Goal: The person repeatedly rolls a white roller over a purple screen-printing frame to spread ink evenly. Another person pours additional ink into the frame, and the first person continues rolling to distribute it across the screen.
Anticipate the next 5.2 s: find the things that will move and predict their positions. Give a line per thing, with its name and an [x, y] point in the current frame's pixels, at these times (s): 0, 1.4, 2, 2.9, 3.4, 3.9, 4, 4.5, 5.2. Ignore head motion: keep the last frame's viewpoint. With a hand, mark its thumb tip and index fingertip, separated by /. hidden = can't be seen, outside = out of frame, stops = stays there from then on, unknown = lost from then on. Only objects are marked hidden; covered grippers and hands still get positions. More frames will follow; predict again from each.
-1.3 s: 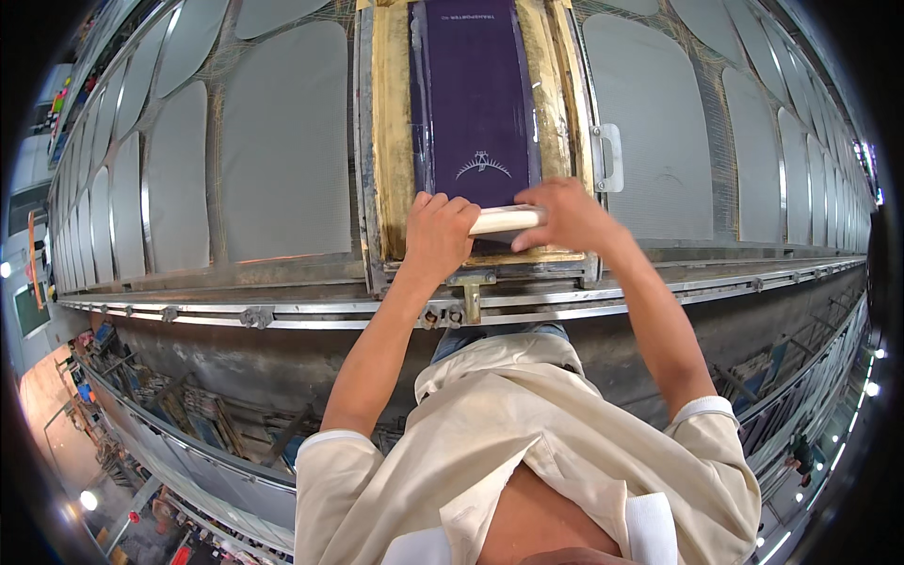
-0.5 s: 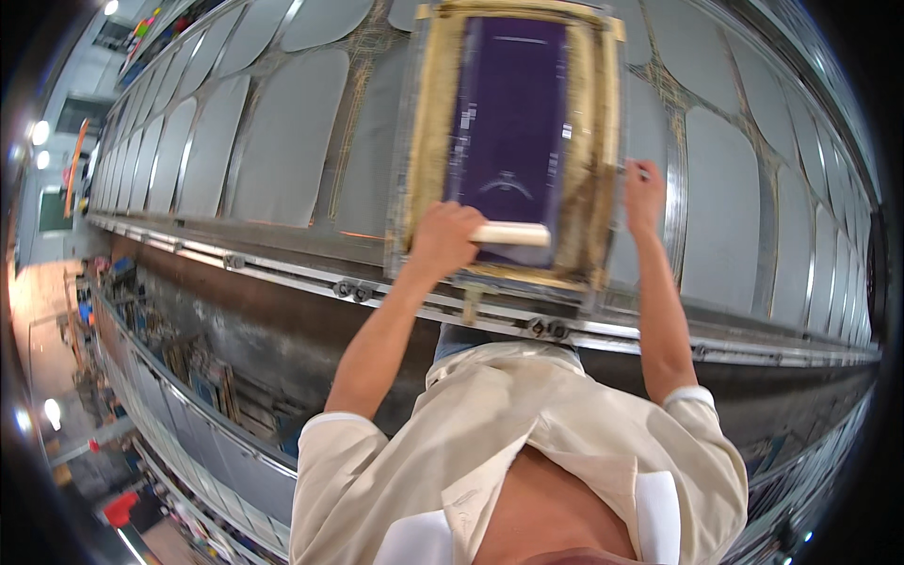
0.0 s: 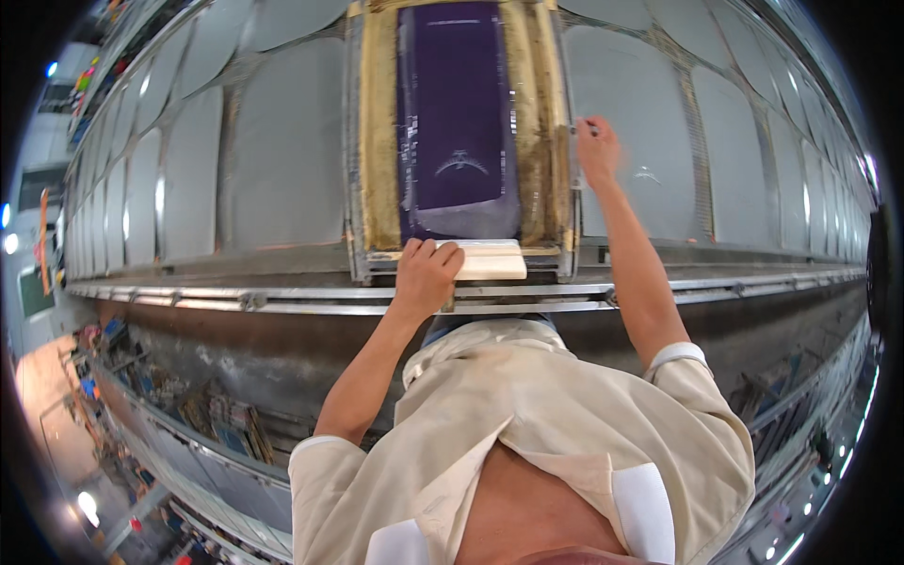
white squeegee: [477, 260] [479, 177] [466, 13] [478, 216] [479, 223] [295, 226] [285, 235] [297, 218] [309, 30]
purple screen-printing frame: [460, 124] [461, 118] [461, 118] [461, 118] [473, 124] [321, 127] [311, 129] [315, 139] [309, 138]
left hand: [444, 276]/[459, 256] [453, 183]/[452, 173] [447, 21]/[443, 8] [457, 221]/[456, 211] [448, 233]/[454, 217] [285, 231]/[285, 222] [269, 245]/[270, 234] [271, 238]/[279, 214] [296, 42]/[298, 34]
right hand: [578, 122]/[583, 127] [508, 190]/[503, 173] [484, 25]/[491, 16] [497, 230]/[500, 208] [594, 121]/[599, 126] [414, 115]/[422, 118] [390, 116]/[401, 120] [393, 125]/[405, 128] [325, 33]/[330, 25]

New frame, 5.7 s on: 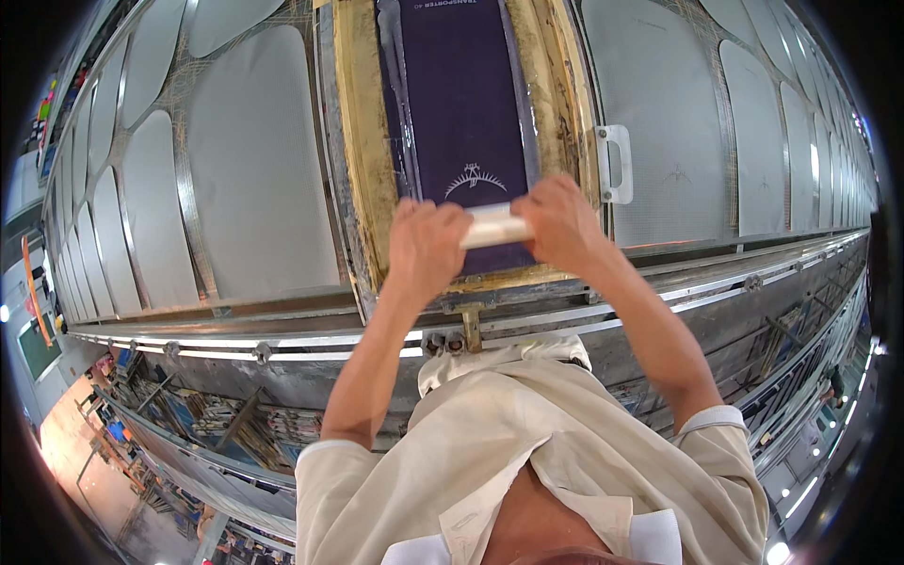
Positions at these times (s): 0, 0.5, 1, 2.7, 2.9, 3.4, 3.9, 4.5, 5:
white squeegee: [489, 226] outside [460, 1] [289, 306] [299, 310] [258, 77] [259, 37] [292, 272] [264, 22]
purple screen-printing frame: [459, 113] [459, 113] [459, 113] [274, 153] [283, 158] [272, 157] stops
left hand: [458, 239]/[466, 221] [424, 10]/outside [438, 18]/[434, 3] [268, 319]/[269, 308] [271, 325]/[280, 310] [237, 104]/[239, 86] [242, 56]/[241, 43] [269, 278]/[269, 267] [245, 41]/[246, 27]
right hand: [527, 228]/[525, 217] [479, 10]/outside [491, 16]/[492, 6] [379, 129]/[391, 133] [383, 132]/[394, 135] [272, 70]/[293, 43] [284, 37]/[287, 26] [322, 271]/[313, 261] [288, 25]/[295, 14]

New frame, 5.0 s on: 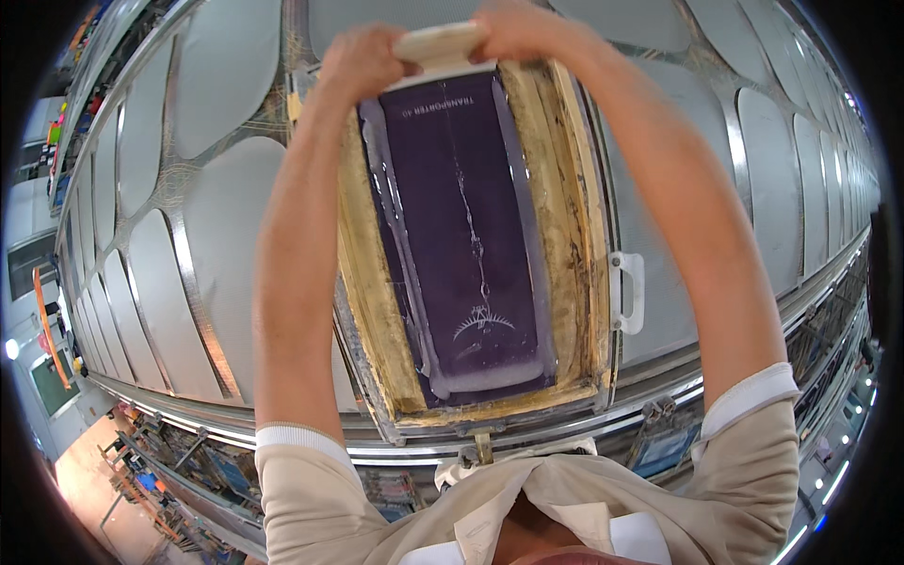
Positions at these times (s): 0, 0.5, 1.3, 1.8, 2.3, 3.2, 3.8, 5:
white squeegee: [442, 49] [480, 205] [505, 391] [316, 396] [312, 418] [217, 135] [290, 363] [254, 207]
purple screen-printing frame: [459, 233] [459, 233] [473, 220] [287, 256] [278, 270] stops
left hand: [415, 69]/[409, 49] [448, 233]/[444, 216] [468, 398]/[474, 389] [301, 402]/[297, 391] [291, 425]/[294, 418] [213, 156]/[210, 142] [271, 366]/[269, 362] [239, 223]/[232, 218]
right hand: [480, 65]/[481, 51] [513, 218]/[515, 202] [635, 208]/[640, 210] [416, 247]/[432, 240] [370, 267]/[384, 269] [242, 140]/[247, 127] [316, 362]/[318, 356] [275, 216]/[279, 200]

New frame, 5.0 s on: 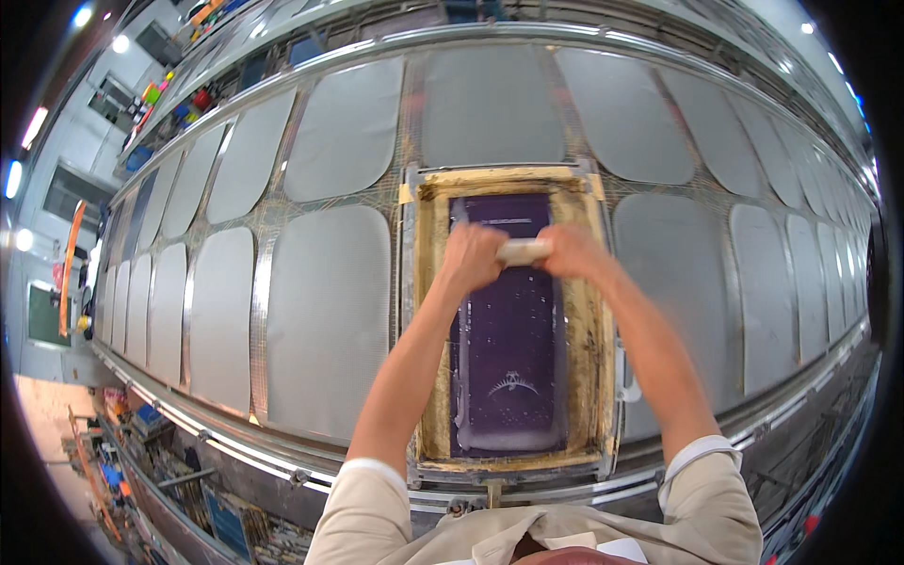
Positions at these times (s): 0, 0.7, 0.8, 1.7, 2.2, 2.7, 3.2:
white squeegee: [523, 251] [522, 433] [520, 436] [343, 432] [344, 439] [343, 225] [351, 217]
purple screen-printing frame: [506, 318] [519, 312] [511, 310] [351, 305] [358, 321] [339, 320] [339, 320]
left hand: [503, 261]/[499, 253] [493, 439]/[500, 429] [490, 442]/[499, 431] [323, 437]/[324, 429] [321, 436]/[327, 427] [325, 234]/[323, 225] [333, 230]/[331, 214]
right hand: [538, 266]/[543, 255] [632, 308]/[640, 307] [627, 308]/[630, 313] [456, 310]/[466, 313] [450, 320]/[462, 327] [355, 238]/[367, 215] [369, 228]/[377, 214]

